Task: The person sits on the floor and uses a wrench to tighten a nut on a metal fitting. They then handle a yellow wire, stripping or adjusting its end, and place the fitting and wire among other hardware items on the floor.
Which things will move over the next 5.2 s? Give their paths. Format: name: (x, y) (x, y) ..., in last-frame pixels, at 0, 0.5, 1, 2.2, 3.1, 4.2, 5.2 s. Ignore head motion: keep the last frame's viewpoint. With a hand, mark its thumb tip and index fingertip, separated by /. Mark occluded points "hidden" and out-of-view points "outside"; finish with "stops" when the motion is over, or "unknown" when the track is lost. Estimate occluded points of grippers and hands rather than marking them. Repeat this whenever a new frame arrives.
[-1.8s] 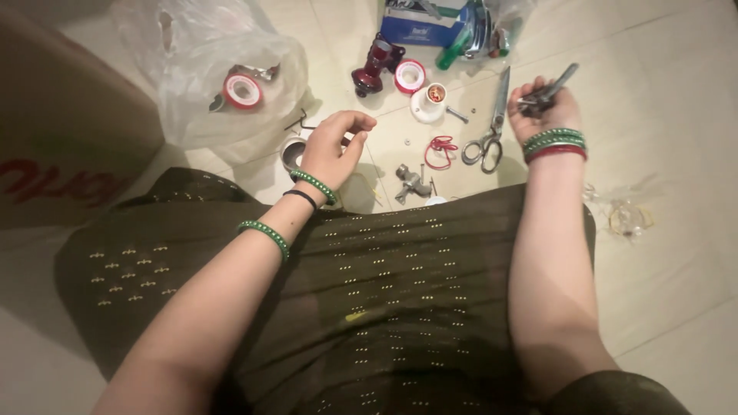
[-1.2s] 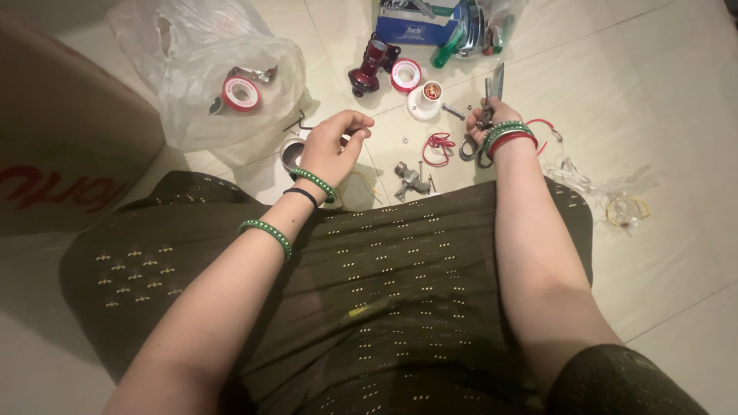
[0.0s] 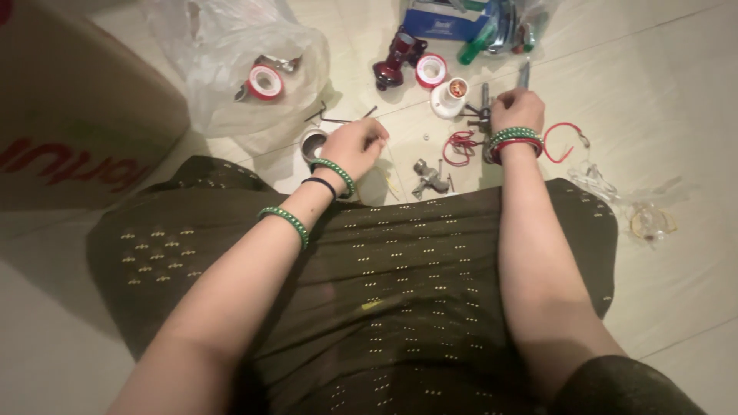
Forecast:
black screw: (370, 112) (370, 112) (362, 121) (457, 120) hidden hidden hidden
left hand: (380, 145)/(383, 141) (381, 205)/(370, 200) (381, 202)/(369, 200) (368, 197)/(360, 194) (368, 195)/(359, 191) (407, 217)/(393, 212) (401, 213)/(389, 209)
right hand: (499, 99)/(501, 98) (382, 136)/(374, 120) (381, 145)/(365, 122) (455, 125)/(465, 118) (479, 116)/(491, 116) (479, 125)/(478, 133) (437, 170)/(445, 167)

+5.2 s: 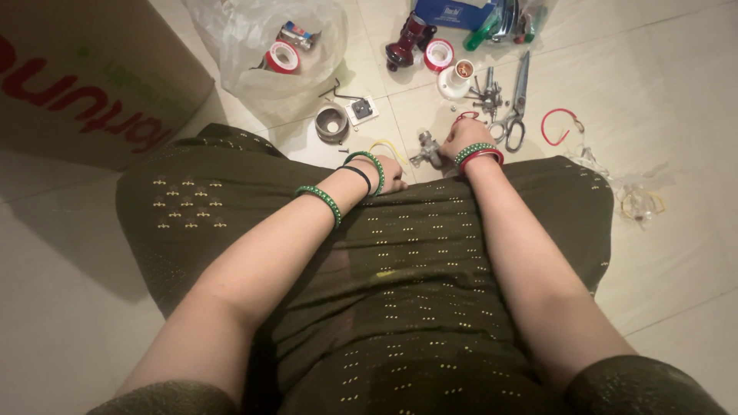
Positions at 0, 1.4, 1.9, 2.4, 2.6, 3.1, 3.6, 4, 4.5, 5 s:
metal tap fitting: (428, 150) (410, 105) (296, 25) hidden hidden hidden hidden hidden hidden hidden
white tape spool: (455, 178) (455, 178) (455, 178) (455, 178) (455, 178) (455, 178) (455, 178) (424, 146) (392, 115) hidden
left hand: (405, 189)/(392, 186) (316, 73)/(312, 55) (263, 61)/(236, 12) (266, 48)/(243, 2) (292, 48)/(278, 6) (367, 193)/(368, 188) (373, 215)/(376, 203) (373, 210)/(379, 202) (376, 225)/(377, 215) (382, 215)/(384, 207)
right hand: (441, 149)/(449, 146) (406, 114)/(401, 104) (298, 33)/(297, 35) (358, 98)/(359, 96) (384, 137)/(383, 132) (442, 186)/(450, 173) (438, 160)/(441, 145) (430, 163)/(438, 141) (394, 125)/(395, 121) (342, 92)/(342, 82)

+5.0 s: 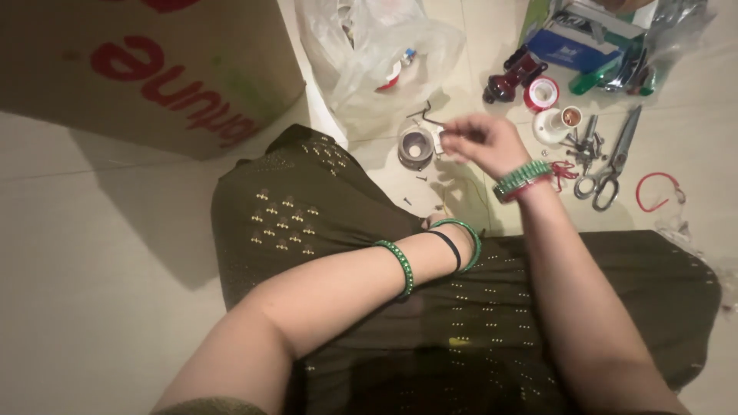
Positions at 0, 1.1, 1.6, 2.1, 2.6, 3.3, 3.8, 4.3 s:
clear tape roll: (415, 146) (415, 146) (410, 147) (391, 126) stops
right hand: (447, 140)/(447, 127) (427, 182)/(428, 178) (426, 163)/(429, 156) (427, 166)/(424, 159) (424, 172)/(418, 165) (416, 188)/(413, 188) (415, 193)/(414, 190) (431, 204)/(436, 198)

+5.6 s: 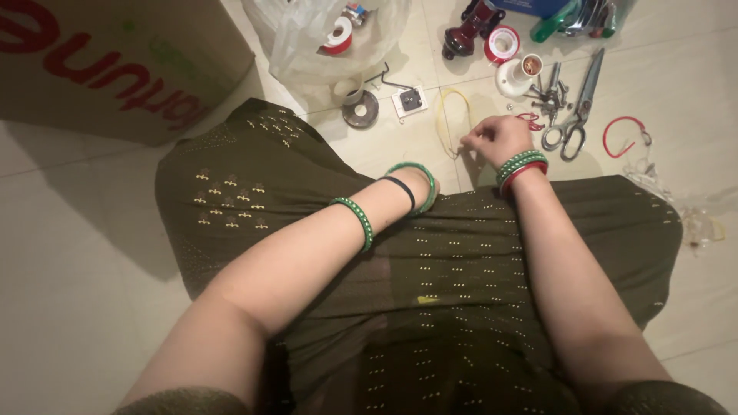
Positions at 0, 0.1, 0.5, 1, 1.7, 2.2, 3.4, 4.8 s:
long black hex key: (393, 83) (393, 83) hidden hidden (422, 70) (426, 72) hidden hidden
left hand: (416, 205)/(419, 199) (419, 188)/(422, 181) (402, 70)/(408, 48) (372, 48)/(376, 24) (392, 57)/(398, 32) (415, 67)/(421, 57) (424, 83)/(428, 74) (393, 63)/(400, 49)
right hand: (465, 142)/(474, 139) (472, 131)/(476, 130) (454, 117)/(451, 117) (396, 80)/(399, 74) (430, 79)/(427, 80) (431, 79)/(429, 82) (592, 97)/(573, 106) (554, 72)/(549, 70)

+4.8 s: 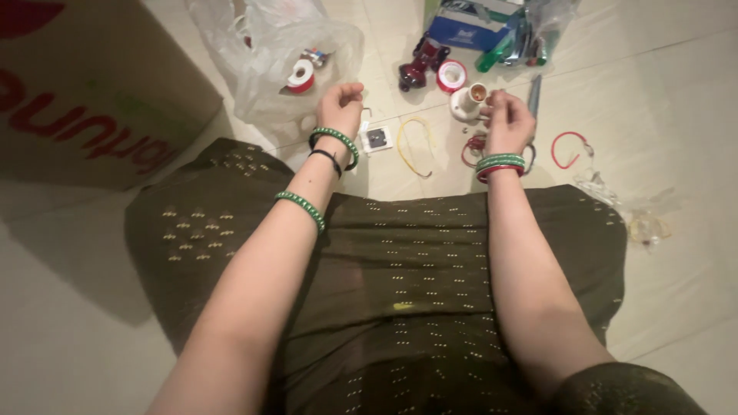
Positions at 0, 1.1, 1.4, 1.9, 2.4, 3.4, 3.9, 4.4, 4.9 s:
short black hex key: (368, 112) (389, 110) (403, 116) (401, 119) (402, 117) (505, 93) (507, 122) (509, 116) (498, 112)
left hand: (356, 102)/(361, 89) (350, 100)/(357, 85) (355, 97)/(359, 86) (359, 97)/(361, 87) (361, 97)/(363, 89) (370, 109)/(370, 101) (373, 113)/(375, 104) (382, 111)/(383, 103) (382, 112)/(384, 107)
right hand: (498, 97)/(494, 96) (387, 124)/(396, 114) (406, 128)/(410, 118) (409, 126)/(413, 123) (409, 128)/(412, 124) (503, 102)/(511, 103) (509, 123)/(514, 127) (518, 112)/(518, 117) (510, 111)/(509, 114)

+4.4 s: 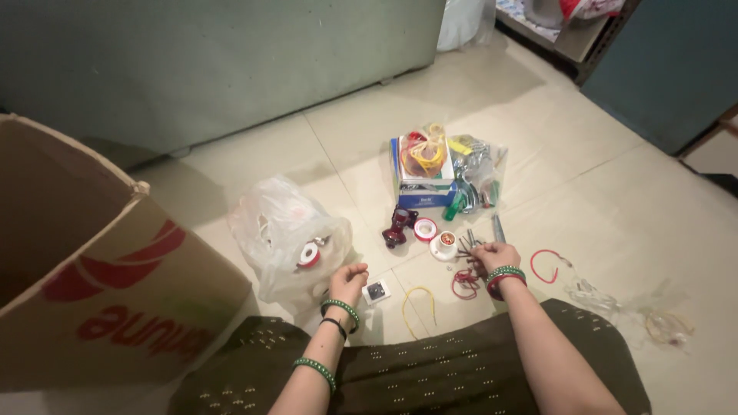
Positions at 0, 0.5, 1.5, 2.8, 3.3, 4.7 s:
short black hex key: (470, 251) (461, 249) (457, 245) hidden hidden hidden
left hand: (365, 275)/(365, 268) (366, 275)/(366, 270) (364, 270)/(364, 264) (354, 300)/(354, 286) (381, 297)/(378, 284) (399, 294)/(396, 290)
right hand: (473, 249)/(474, 252) (468, 249)/(468, 250) (462, 243)/(462, 245) (411, 286)/(412, 279) (410, 291)/(418, 292) (404, 268)/(399, 268)

